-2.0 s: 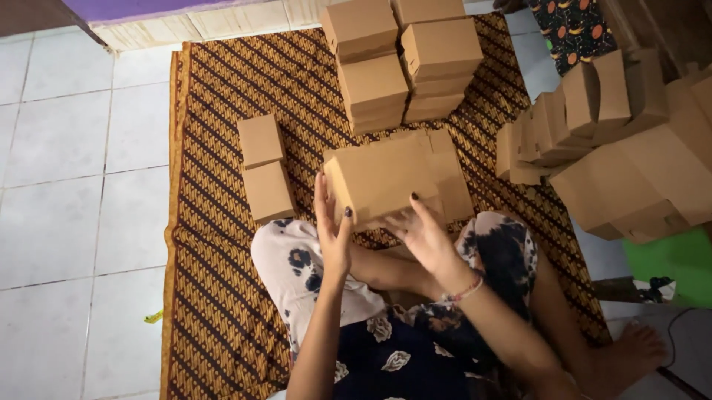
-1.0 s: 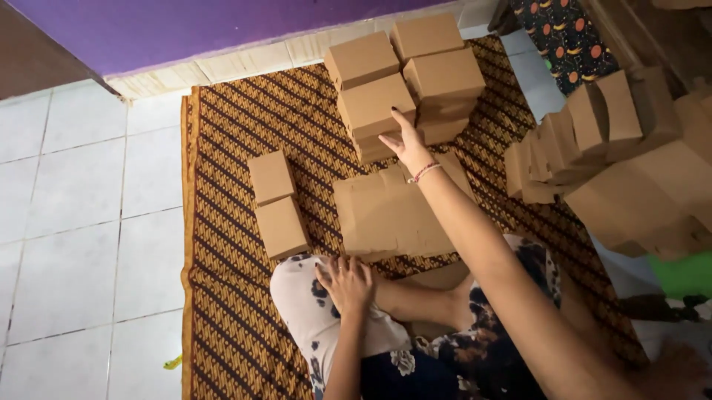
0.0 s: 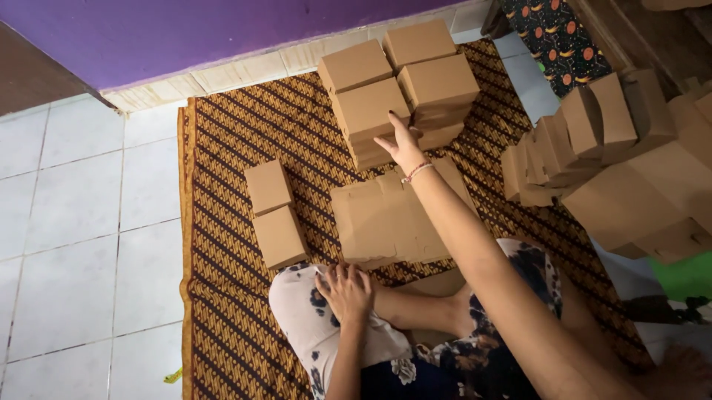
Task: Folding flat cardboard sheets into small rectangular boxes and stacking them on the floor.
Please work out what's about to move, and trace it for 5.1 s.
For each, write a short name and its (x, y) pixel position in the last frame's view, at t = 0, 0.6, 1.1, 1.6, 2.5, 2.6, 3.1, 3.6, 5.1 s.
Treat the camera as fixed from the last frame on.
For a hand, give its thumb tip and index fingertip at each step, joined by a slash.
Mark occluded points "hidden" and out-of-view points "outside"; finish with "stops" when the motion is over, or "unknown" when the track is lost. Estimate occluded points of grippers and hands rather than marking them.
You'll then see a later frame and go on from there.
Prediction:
die-cut cardboard box sheet: (396, 217) (396, 217) (404, 216) (408, 217) (409, 208) (412, 198) (433, 239) (420, 262) (437, 294)
left hand: (359, 274)/(357, 272) (364, 278)/(354, 277) (359, 282)/(354, 279) (363, 282)/(358, 280) (364, 282)/(359, 280) (363, 282)/(359, 279) (425, 277)/(391, 239) (398, 299)/(394, 261) (427, 320)/(427, 318)
right hand: (390, 113)/(412, 128) (450, 222)/(466, 201) (457, 232)/(483, 215) (465, 222)/(474, 218) (481, 218)/(479, 206) (492, 221)/(492, 208) (474, 285)/(464, 273) (459, 308)/(447, 272) (486, 275)/(488, 276)

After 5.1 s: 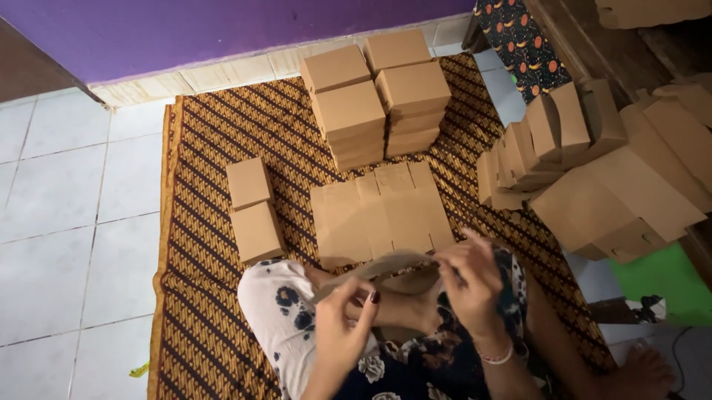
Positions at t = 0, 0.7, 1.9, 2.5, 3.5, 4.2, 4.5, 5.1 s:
die-cut cardboard box sheet: (378, 270) (373, 279) (369, 202) (372, 209) (373, 200) (374, 198) (373, 200) (368, 204)
left hand: (374, 299)/(376, 297) (357, 279)/(366, 285) (382, 228)/(380, 211) (398, 230)/(394, 211) (397, 228)/(392, 212) (397, 229)/(394, 213) (390, 229)/(390, 213) (387, 225)/(385, 209)
right hand: (435, 259)/(436, 259) (396, 278)/(391, 271) (428, 205)/(435, 203) (415, 213)/(422, 211) (412, 218)/(419, 223) (414, 219)/(418, 223) (412, 219)/(418, 224) (409, 217)/(409, 217)

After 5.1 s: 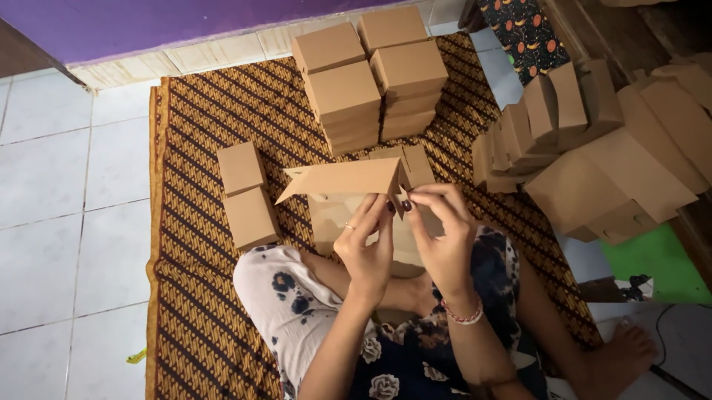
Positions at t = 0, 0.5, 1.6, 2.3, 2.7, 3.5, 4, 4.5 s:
die-cut cardboard box sheet: (365, 189) (367, 183) (399, 186) (351, 180) (342, 207) (331, 203) (332, 204) (330, 211)
left hand: (384, 210)/(383, 194) (400, 218)/(388, 187) (364, 212)/(367, 196) (392, 221)/(380, 201) (382, 196)/(378, 186) (384, 186)/(388, 186) (390, 189)/(391, 183) (381, 197)/(379, 185)
right hand: (407, 202)/(407, 202) (403, 201)/(402, 196) (477, 177)/(483, 173) (378, 191)/(380, 193) (380, 161)/(381, 162) (398, 171)/(408, 170) stops

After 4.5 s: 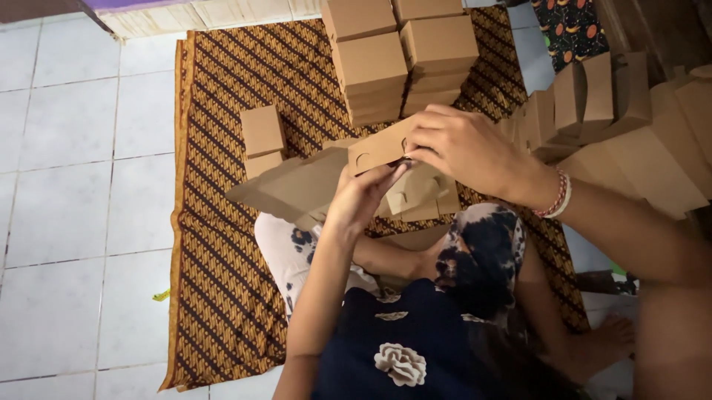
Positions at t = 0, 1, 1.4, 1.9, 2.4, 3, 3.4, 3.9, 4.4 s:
die-cut cardboard box sheet: (345, 178) (362, 186) (385, 181) (381, 181) (391, 160) (375, 185) (373, 186) (371, 185) (365, 182)
left hand: (394, 169)/(393, 159) (394, 156)/(416, 162) (353, 157)/(404, 157) (373, 172)/(386, 172) (380, 173)/(376, 163) (390, 187)/(385, 175) (379, 192)/(370, 179) (396, 187)/(380, 171) (392, 191)/(376, 174)
right hand: (412, 149)/(423, 148) (405, 160)/(405, 159) (435, 152)/(430, 151) (441, 144)/(438, 147) (437, 142)/(435, 143) (411, 155)/(413, 158) (410, 155)/(412, 157) (406, 157)/(409, 157) (407, 157)/(406, 157)

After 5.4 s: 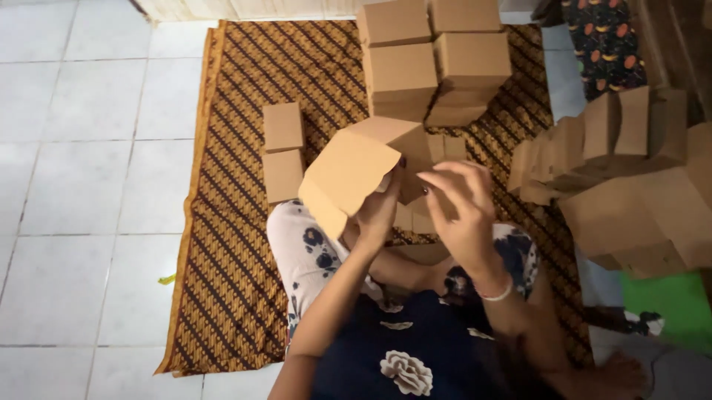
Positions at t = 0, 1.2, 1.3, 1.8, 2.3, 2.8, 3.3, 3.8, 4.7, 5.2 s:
die-cut cardboard box sheet: (365, 172) (409, 199) (410, 201) (396, 201) (410, 197) (402, 188) (398, 187) (392, 183) (381, 180) (407, 195)
left hand: (393, 181)/(388, 162) (380, 163)/(405, 178) (369, 158)/(398, 179) (380, 171)/(381, 189) (397, 179)/(396, 165) (415, 187)/(415, 167) (415, 187)/(417, 169) (406, 187)/(404, 169) (421, 198)/(410, 166) (355, 163)/(380, 169)
right hand: (426, 186)/(417, 175) (433, 158)/(433, 157) (430, 163)/(428, 162) (419, 170)/(418, 172) (434, 164)/(443, 154) (435, 168)/(449, 158) (437, 169)/(447, 161) (424, 174)/(430, 173) (417, 180)/(419, 174) (461, 164)/(461, 171)

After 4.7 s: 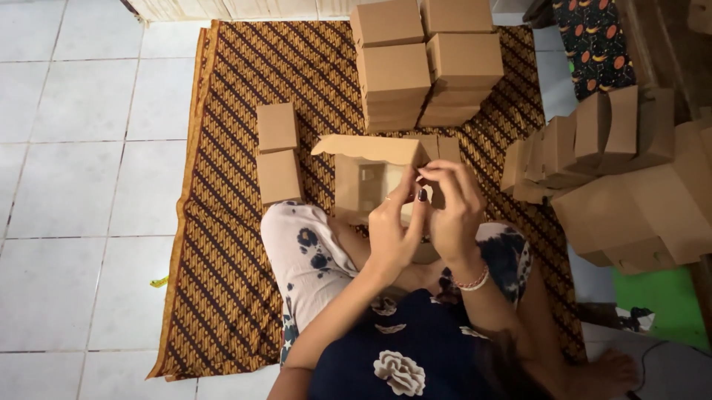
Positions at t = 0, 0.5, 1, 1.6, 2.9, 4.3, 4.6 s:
die-cut cardboard box sheet: (380, 178) (406, 193) (411, 190) (388, 187) (382, 199) stops
left hand: (421, 196)/(409, 164) (354, 161)/(379, 168) (354, 165)/(367, 164) (434, 224)/(421, 230) (437, 211)/(421, 214) (430, 205)/(428, 191) (431, 207)/(426, 192)
right hand: (416, 178)/(418, 172) (460, 162)/(460, 169) (476, 162)/(475, 167) (427, 201)/(427, 182) (422, 184)/(428, 192) (423, 182)/(437, 181) (418, 183)/(434, 181)

